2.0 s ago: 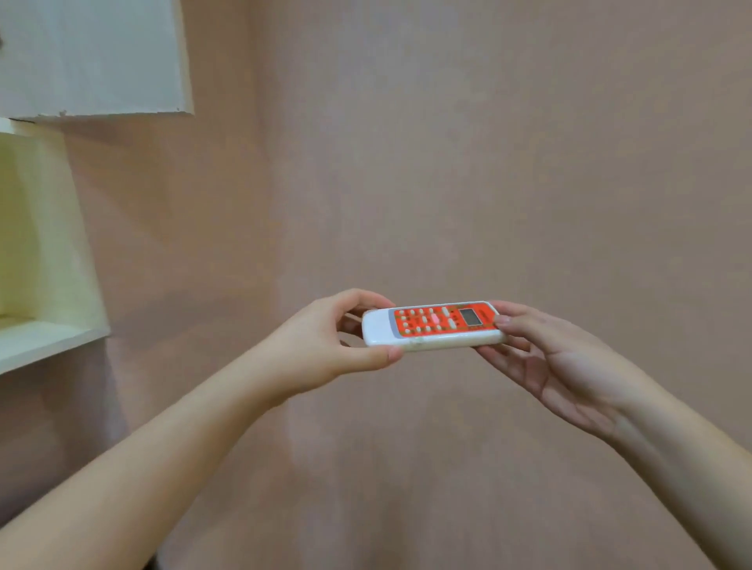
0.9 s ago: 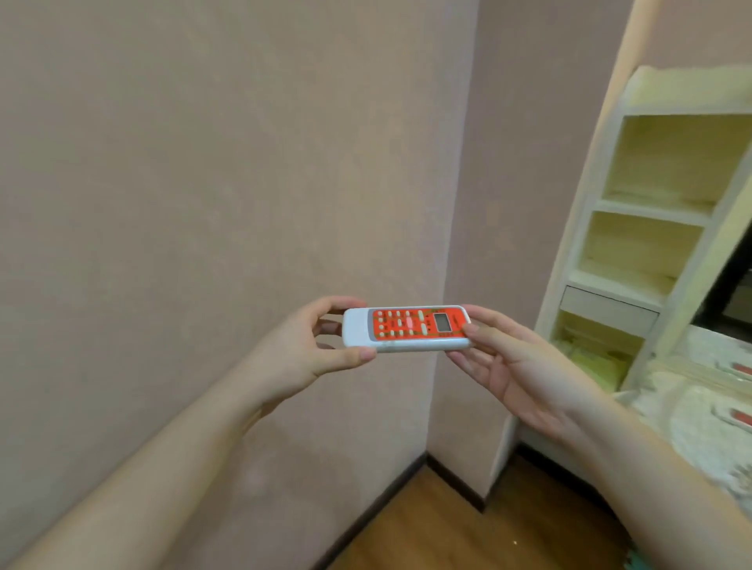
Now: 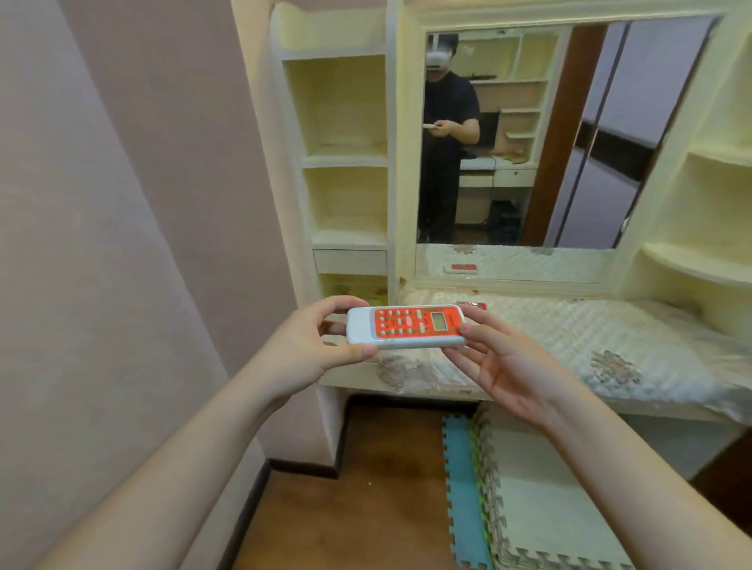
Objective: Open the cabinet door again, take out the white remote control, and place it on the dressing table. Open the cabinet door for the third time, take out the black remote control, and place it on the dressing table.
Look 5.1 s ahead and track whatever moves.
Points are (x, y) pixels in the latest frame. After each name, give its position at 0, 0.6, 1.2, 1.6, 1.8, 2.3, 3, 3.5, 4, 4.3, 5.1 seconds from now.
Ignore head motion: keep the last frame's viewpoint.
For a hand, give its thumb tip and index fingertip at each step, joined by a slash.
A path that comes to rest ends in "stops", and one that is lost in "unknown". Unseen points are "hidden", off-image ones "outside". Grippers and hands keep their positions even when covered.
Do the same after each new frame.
white remote control with orange face: (407, 326) (479, 302) (451, 280) (460, 286) (466, 291) (480, 316) (471, 331) stops
left hand: (378, 350)/(370, 306) (458, 318)/(452, 286) (432, 289)/(431, 265) (442, 292)/(441, 271) (450, 296)/(448, 278) (469, 322)/(464, 308) (463, 332)/(456, 324) (461, 336)/(455, 324) (457, 325)/(450, 320) (455, 324)/(450, 321) (430, 315)/(419, 317)
right hand: (455, 327)/(448, 309) (519, 305)/(509, 293) (479, 282)/(478, 272) (486, 284)/(486, 279) (490, 289)/(490, 285) (500, 314)/(499, 312) (495, 329)/(491, 327) (495, 333)/(491, 329) (502, 335)/(495, 330) (501, 333)/(494, 329) (461, 312)/(460, 314)

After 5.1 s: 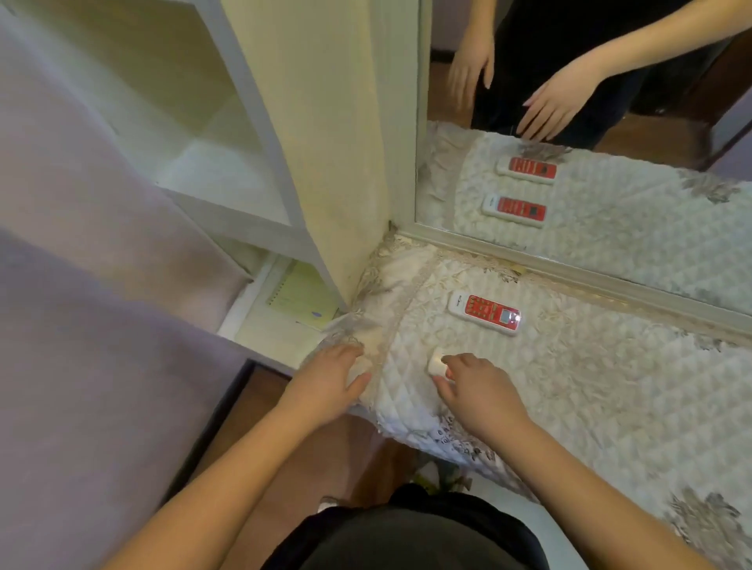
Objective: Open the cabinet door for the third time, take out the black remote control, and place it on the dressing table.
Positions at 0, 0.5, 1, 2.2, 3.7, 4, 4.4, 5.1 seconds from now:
left hand: (369, 368)/(362, 348) (250, 430)/(230, 391) outside/(56, 542) unknown
right hand: (436, 371)/(442, 356) (335, 398)/(342, 365) (184, 502)/(194, 448) outside unknown

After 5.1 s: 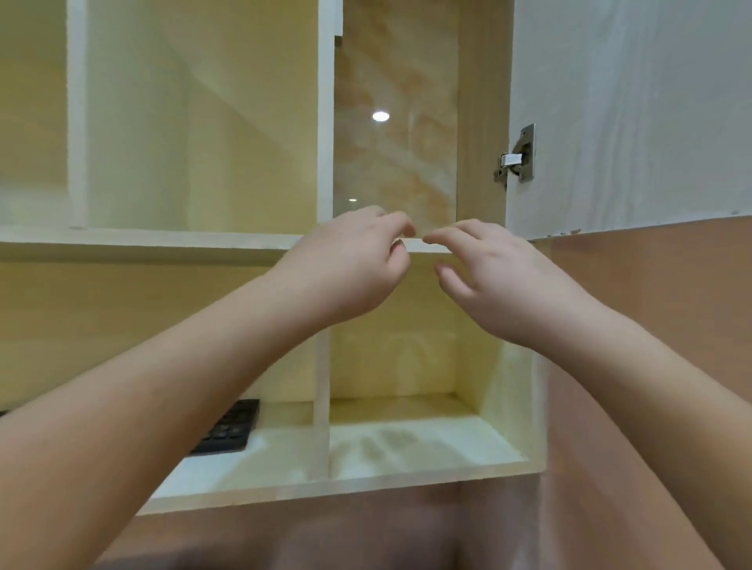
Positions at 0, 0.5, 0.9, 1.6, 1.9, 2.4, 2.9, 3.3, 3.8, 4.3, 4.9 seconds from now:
black remote control: hidden hidden hidden (402, 218) (401, 211) (399, 191) (385, 193) (400, 245) outside hidden hidden
left hand: (405, 238)/(417, 226) (414, 224)/(391, 220) (405, 229)/(383, 220) (399, 217)/(391, 199) (405, 214)/(410, 181) (379, 211)/(382, 165) (368, 210)/(368, 170) (358, 276)/(377, 214) (631, 442)/(664, 315) unknown
right hand: (436, 259)/(422, 231) (438, 178)/(420, 177) (415, 215)/(401, 221) (401, 207)/(402, 224) (416, 211)/(407, 215) (438, 188)/(432, 192) (464, 205)/(443, 199) (521, 251)/(492, 245) outside unknown

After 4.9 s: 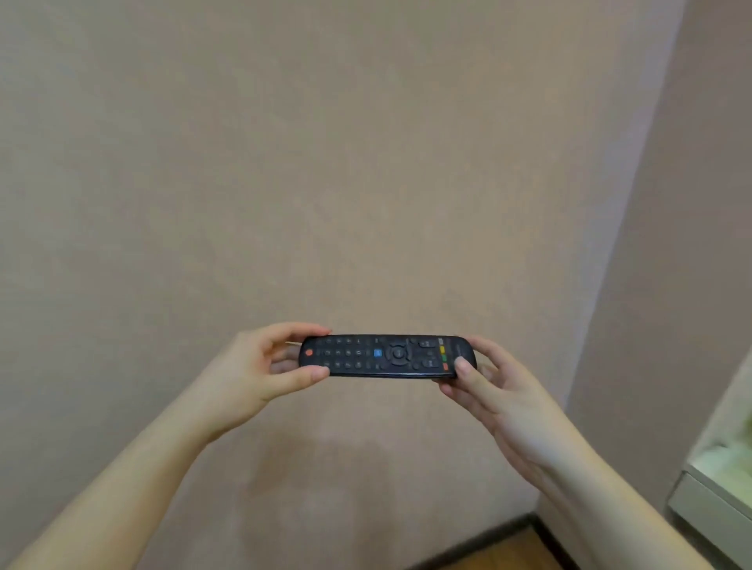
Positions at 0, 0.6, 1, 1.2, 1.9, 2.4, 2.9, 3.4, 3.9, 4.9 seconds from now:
black remote control: (387, 356) (717, 492) outside outside outside outside outside outside outside outside
left hand: (323, 377)/(330, 339) (619, 463)/(639, 428) outside outside outside outside outside outside outside outside
right hand: (457, 360)/(454, 341) outside outside unknown

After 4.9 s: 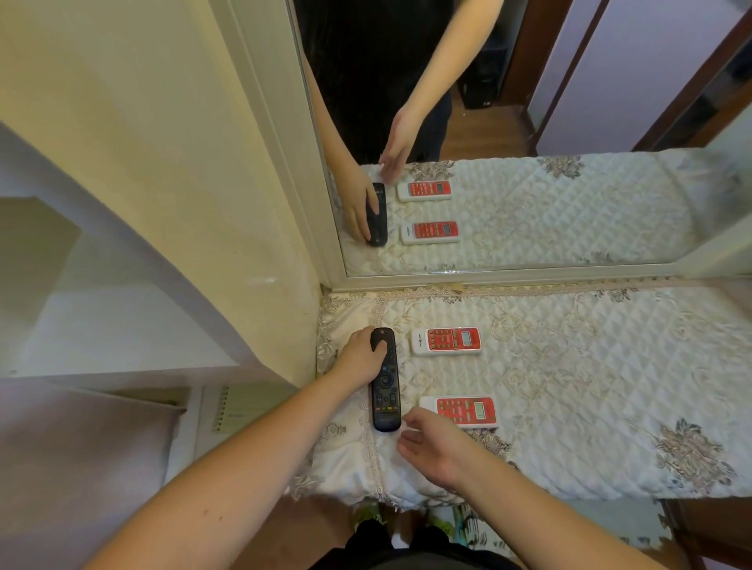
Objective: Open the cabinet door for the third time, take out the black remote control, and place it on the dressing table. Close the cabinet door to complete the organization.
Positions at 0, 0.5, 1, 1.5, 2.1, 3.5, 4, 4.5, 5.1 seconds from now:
left hand: (384, 341)/(372, 330) (377, 374)/(368, 354) (374, 412)/(361, 364) (371, 482)/(338, 422) outside unknown
right hand: (398, 419)/(396, 419) (426, 409)/(420, 398) (432, 415)/(440, 379) (451, 444)/(445, 396) outside unknown

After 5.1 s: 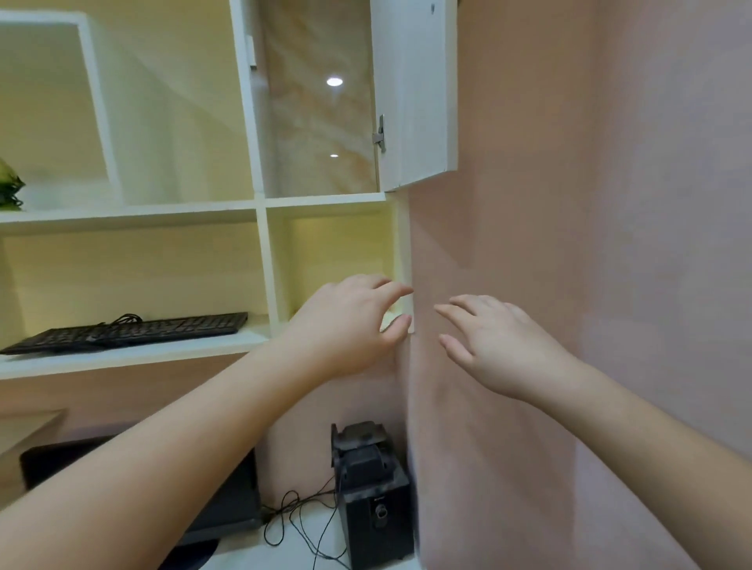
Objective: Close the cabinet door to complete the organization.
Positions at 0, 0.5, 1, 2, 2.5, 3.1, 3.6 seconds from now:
cream cabinet door with metal handle: (415, 76) (415, 76) (304, 44) (316, 73) (307, 74) (313, 79) (317, 81)
left hand: (412, 307)/(417, 277) (415, 211)/(412, 192) (366, 159)/(373, 139) (307, 111)/(279, 65) (281, 136)/(276, 102) (287, 161)/(279, 119) (283, 169)/(273, 137)
right hand: (437, 330)/(433, 300) (443, 213)/(447, 200) (407, 178)/(395, 156) (310, 141)/(322, 94) (288, 152)/(301, 105) (293, 182)/(297, 124) (296, 183)/(297, 128)

